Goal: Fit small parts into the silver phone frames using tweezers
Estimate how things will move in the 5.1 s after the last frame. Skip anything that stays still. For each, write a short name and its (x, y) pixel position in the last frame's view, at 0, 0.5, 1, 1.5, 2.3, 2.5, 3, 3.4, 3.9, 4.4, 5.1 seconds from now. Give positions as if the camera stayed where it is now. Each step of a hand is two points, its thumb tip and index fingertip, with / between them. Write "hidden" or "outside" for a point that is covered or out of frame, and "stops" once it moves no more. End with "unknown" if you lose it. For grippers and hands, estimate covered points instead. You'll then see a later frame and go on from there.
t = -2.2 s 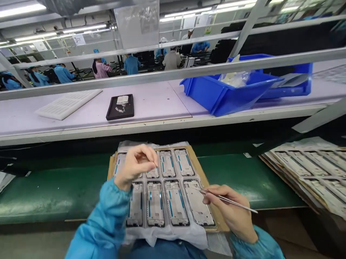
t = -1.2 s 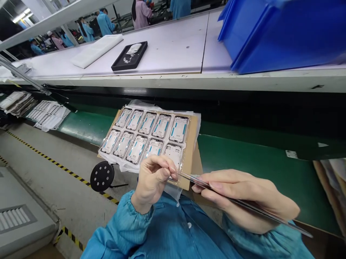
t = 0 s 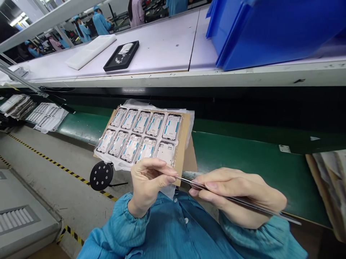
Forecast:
metal tweezers: (237, 200) (260, 192) (258, 179) (234, 168) (180, 144) (180, 144) (182, 146) (185, 146) (173, 146) (170, 145) (156, 140)
silver phone frame: (165, 154) (166, 157) (166, 156) (158, 149) (166, 160) (166, 160) (168, 161) (168, 160) (170, 155) stops
left hand: (177, 178)/(165, 164) (168, 156)/(164, 143) (172, 161)/(163, 147) (160, 150)/(157, 139) (162, 148)/(164, 141) (162, 150)/(165, 143) (164, 152)/(168, 143) (164, 152)/(168, 143) (138, 146)/(138, 139) (105, 142)/(103, 139) (106, 142)/(107, 138)
right hand: (198, 190)/(206, 187) (223, 187)/(239, 183) (229, 174)/(240, 172) (210, 160)/(213, 163) (171, 143)/(172, 147) (171, 143)/(172, 146) (173, 143)/(173, 147) (177, 142)/(178, 145) (173, 148)/(169, 144) (165, 147)/(164, 141) (155, 142)/(157, 137)

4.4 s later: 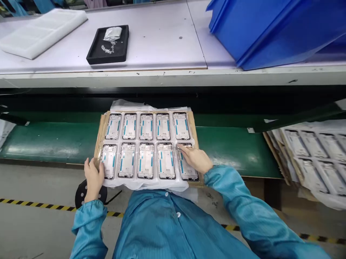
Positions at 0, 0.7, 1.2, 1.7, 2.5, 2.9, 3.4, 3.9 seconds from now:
metal tweezers: (184, 148) (166, 145) (204, 155) (200, 155) (200, 154) (200, 156) (201, 156) hidden
left hand: (101, 162)/(95, 157) (101, 161)/(99, 155) (99, 155)/(96, 152) (101, 154)/(101, 154) stops
right hand: (180, 152)/(174, 145) (166, 148)/(166, 141) (191, 152)/(197, 160) (188, 153)/(194, 162) stops

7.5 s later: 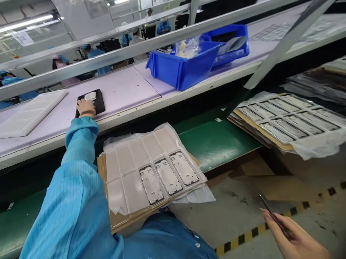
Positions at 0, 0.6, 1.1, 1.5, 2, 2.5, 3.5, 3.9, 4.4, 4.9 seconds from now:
metal tweezers: (275, 217) (272, 230) (202, 180) (192, 200) (230, 195) (241, 184) (230, 199) (232, 194) (225, 172) (208, 165)
left hand: (96, 108)/(93, 106) (93, 102)/(93, 102) (121, 181)/(108, 170) (142, 216)/(110, 210) (188, 221)/(169, 218) (193, 227)/(200, 221) (203, 224)/(202, 221) (205, 217)/(204, 216) (172, 186)/(162, 177) (148, 187)/(141, 175)
right hand: (261, 216)/(259, 216) (253, 223)/(259, 230) (178, 189)/(177, 187) (174, 215)/(173, 213) (211, 212)/(215, 212) (221, 205)/(229, 205) (216, 220)/(225, 219) (218, 212)/(227, 212) (210, 180)/(217, 183) (195, 171)/(199, 173)

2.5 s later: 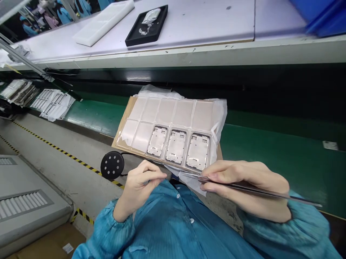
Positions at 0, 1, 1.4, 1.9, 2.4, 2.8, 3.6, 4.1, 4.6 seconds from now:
metal tweezers: (251, 190) (216, 187) (226, 188) (246, 173) (231, 156) (186, 127) (169, 129) (170, 129) (210, 138)
left hand: (162, 177)/(170, 178) (170, 180)/(170, 178) (176, 179)/(176, 178) (172, 148)/(169, 136) (155, 139)/(155, 127) (153, 136)/(154, 127) (152, 137)/(156, 128) stops
right hand: (200, 184)/(208, 189) (182, 186)/(192, 192) (191, 185)/(200, 192) (215, 165)/(220, 173) (206, 151)/(209, 156) (172, 122)/(175, 128) (160, 127)/(162, 131) (160, 126)/(162, 131) (193, 132)/(196, 135)

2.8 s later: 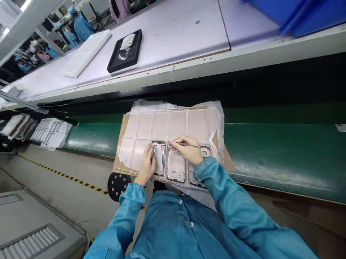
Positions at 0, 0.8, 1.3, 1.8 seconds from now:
metal tweezers: (185, 145) (168, 144) (169, 144) (214, 152)
right hand: (169, 142)/(174, 146) (159, 144)/(162, 147) (159, 144)/(162, 147) (194, 148)/(198, 149)

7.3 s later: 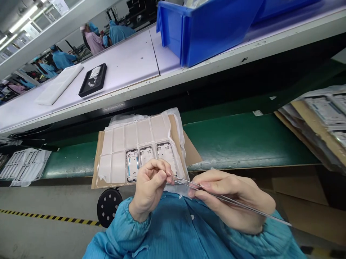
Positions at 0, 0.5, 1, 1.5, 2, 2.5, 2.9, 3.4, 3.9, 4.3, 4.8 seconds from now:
metal tweezers: (232, 201) (229, 201) (231, 201) (229, 189) (246, 194) (193, 156) (155, 144) (154, 147) stops
silver phone frame: (147, 158) (147, 158) (147, 158) (147, 158) (147, 160) (149, 161) (148, 164) stops
left hand: (168, 171)/(163, 175) (171, 181)/(150, 159) (171, 183)/(147, 159) (172, 183)/(158, 161) (154, 164)/(145, 155) (142, 161)/(140, 151) (143, 155)/(141, 147) (144, 156)/(141, 149) (145, 157)/(144, 150) stops
right hand: (193, 189)/(203, 195) (196, 194)/(199, 198) (198, 195)/(202, 199) (200, 188)/(204, 189) (216, 191)/(223, 187) (175, 157)/(178, 159) (146, 146)/(150, 149) (146, 149)/(148, 151) stops

